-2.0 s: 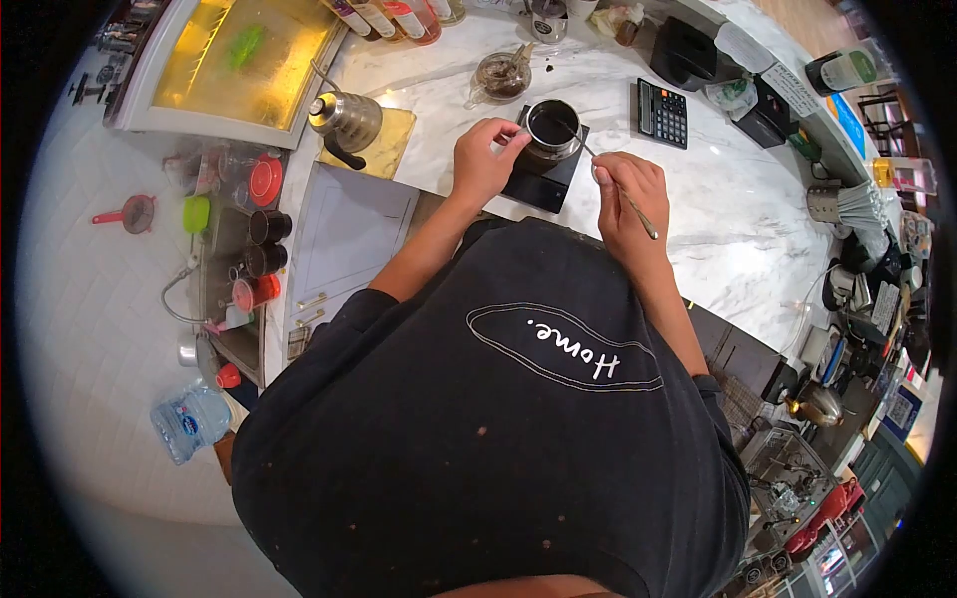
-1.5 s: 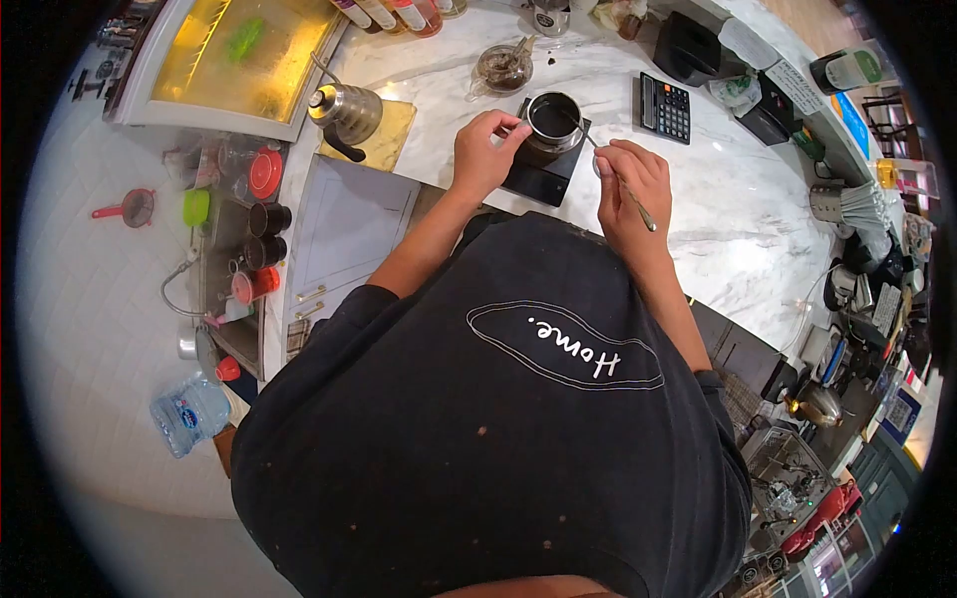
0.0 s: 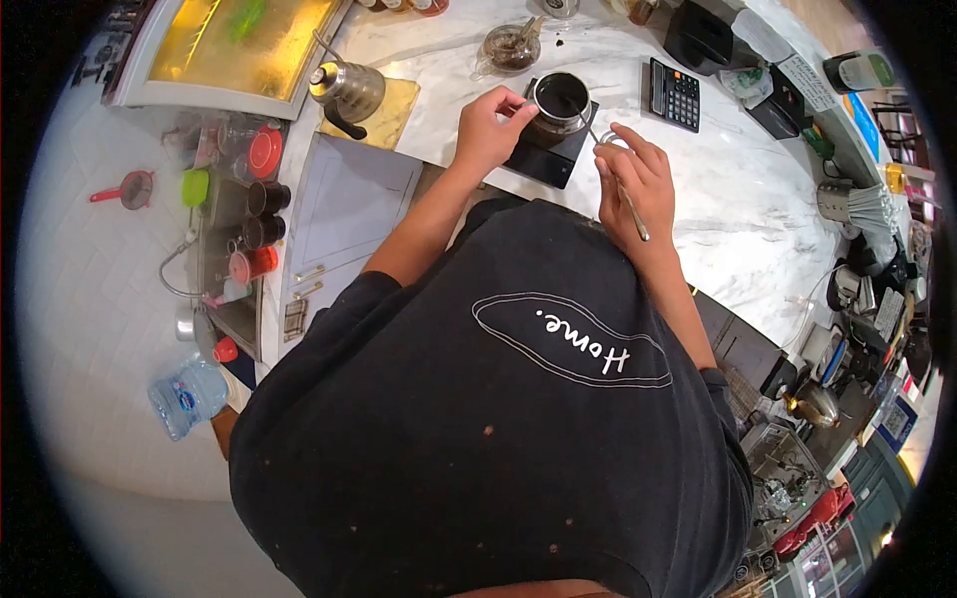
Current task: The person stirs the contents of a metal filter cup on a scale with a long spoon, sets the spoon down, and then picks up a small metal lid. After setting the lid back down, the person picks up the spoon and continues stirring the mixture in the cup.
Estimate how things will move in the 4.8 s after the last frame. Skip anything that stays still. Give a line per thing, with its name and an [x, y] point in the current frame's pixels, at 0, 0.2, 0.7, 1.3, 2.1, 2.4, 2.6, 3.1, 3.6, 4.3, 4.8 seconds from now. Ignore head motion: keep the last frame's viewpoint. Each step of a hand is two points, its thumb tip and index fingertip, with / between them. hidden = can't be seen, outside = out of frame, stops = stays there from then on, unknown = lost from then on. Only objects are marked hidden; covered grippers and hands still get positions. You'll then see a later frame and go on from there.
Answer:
long metal bar spoon: [610, 170] [612, 169] [616, 165] [620, 165] [619, 157] stops
right hand: [600, 157]/[600, 152] [601, 157]/[601, 152] [603, 153]/[604, 149] [611, 153]/[611, 151] [612, 147]/[612, 145] [610, 146]/[611, 143] [610, 145]/[610, 142] [609, 142]/[611, 140] [609, 144]/[610, 139] [604, 135]/[607, 131] [600, 138]/[602, 135]

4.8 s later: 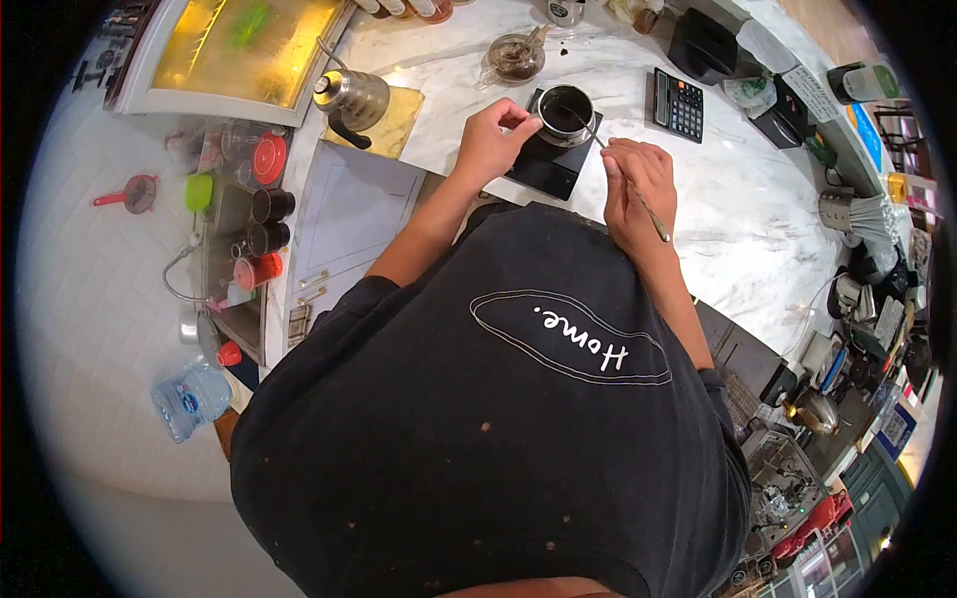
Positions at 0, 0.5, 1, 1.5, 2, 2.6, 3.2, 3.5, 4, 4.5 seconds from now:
long metal bar spoon: [621, 169] [622, 171] [621, 173] [617, 169] [606, 160] [610, 146] [634, 136] stops
right hand: [605, 156]/[606, 153] [606, 158]/[608, 156] [605, 158]/[607, 156] [603, 153]/[605, 152] [592, 144]/[595, 143] [602, 131]/[600, 132] [635, 131]/[624, 129] [626, 131]/[617, 131] [638, 131]/[624, 131] [635, 134]/[621, 133]

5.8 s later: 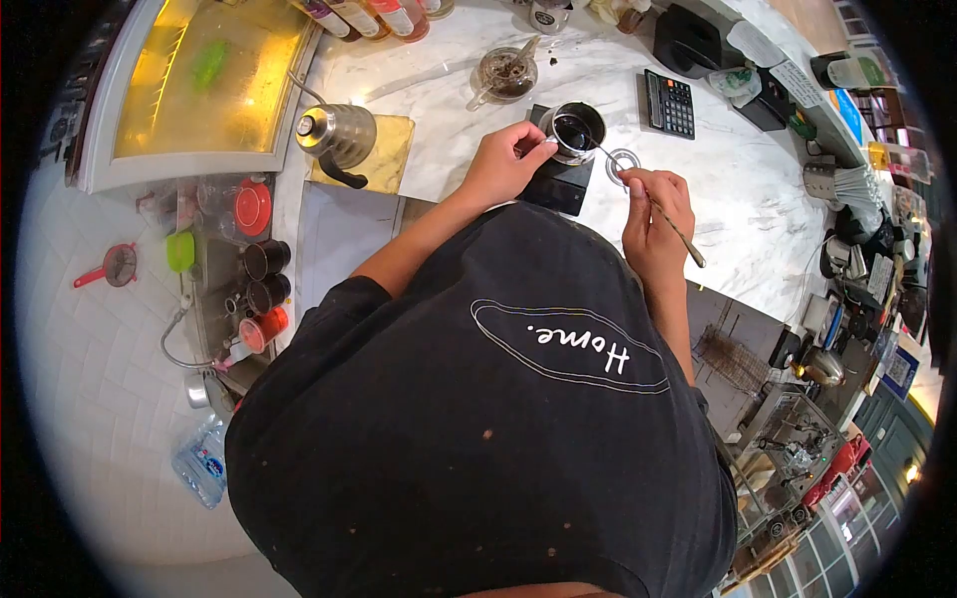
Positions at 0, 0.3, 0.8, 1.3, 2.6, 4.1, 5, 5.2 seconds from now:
long metal bar spoon: [640, 187] [642, 190] [660, 186] [659, 179] [647, 193] [645, 183] [641, 198] [643, 203]
right hand: [633, 174]/[626, 172] [634, 176]/[627, 174] [657, 177]/[644, 174] [662, 172]/[646, 168] [642, 181]/[633, 178] [635, 173]/[633, 167] [628, 186]/[628, 184] [631, 190]/[631, 187]

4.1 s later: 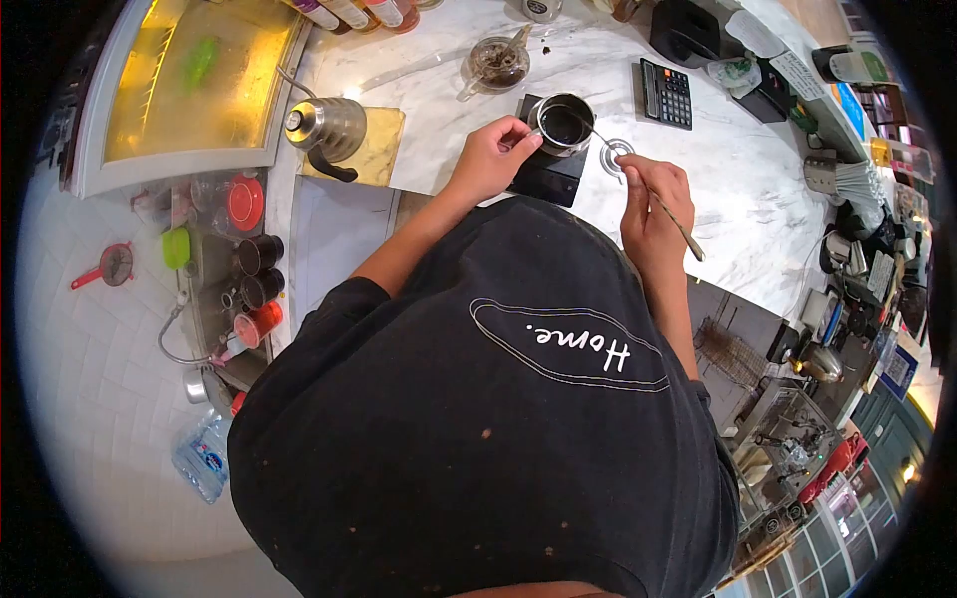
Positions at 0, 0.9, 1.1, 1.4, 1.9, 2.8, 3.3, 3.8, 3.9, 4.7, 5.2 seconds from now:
long metal bar spoon: [637, 175] [632, 190] [634, 195] [631, 198] [635, 194] [628, 196] [632, 197] [630, 199] [632, 198] [634, 195] [638, 190]
right hand: [626, 164]/[624, 158] [619, 178]/[619, 176] [622, 182]/[622, 179] [621, 186]/[622, 185] [624, 179]/[625, 178] [614, 183]/[617, 180] [621, 182]/[620, 179] [618, 183]/[619, 181] [619, 183]/[620, 181] [619, 182]/[622, 180] [625, 176]/[625, 171]

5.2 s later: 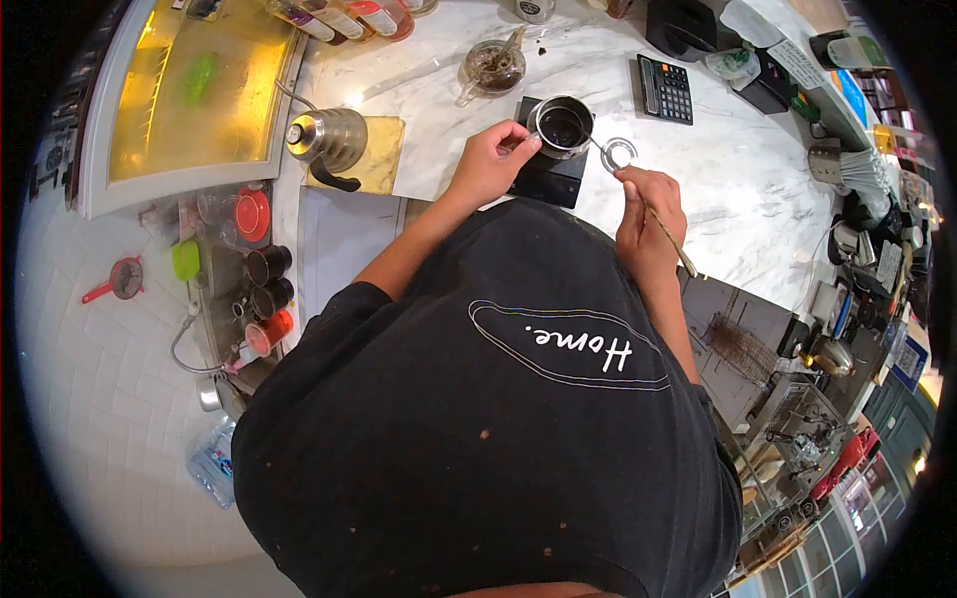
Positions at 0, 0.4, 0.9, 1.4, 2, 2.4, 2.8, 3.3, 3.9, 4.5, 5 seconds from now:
right hand: [622, 177]/[622, 173] [622, 172]/[621, 168] [620, 186]/[619, 184] [624, 174]/[624, 175] [616, 179]/[618, 178] [612, 189]/[613, 189] [620, 180]/[621, 180] [622, 178]/[621, 179] [619, 192]/[620, 190] [613, 192]/[612, 189] unknown

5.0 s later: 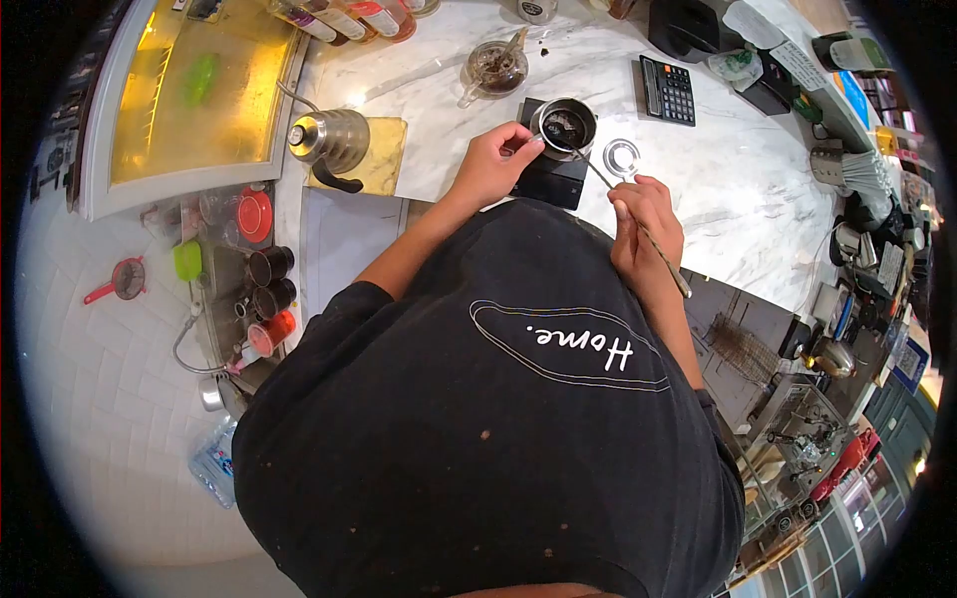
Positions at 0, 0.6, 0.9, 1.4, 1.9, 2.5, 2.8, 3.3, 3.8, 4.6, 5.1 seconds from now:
long metal bar spoon: [629, 203] [632, 199] [632, 202] [627, 202] [636, 195] [640, 201] [645, 191] [641, 192] [632, 194] [638, 193] [643, 211]

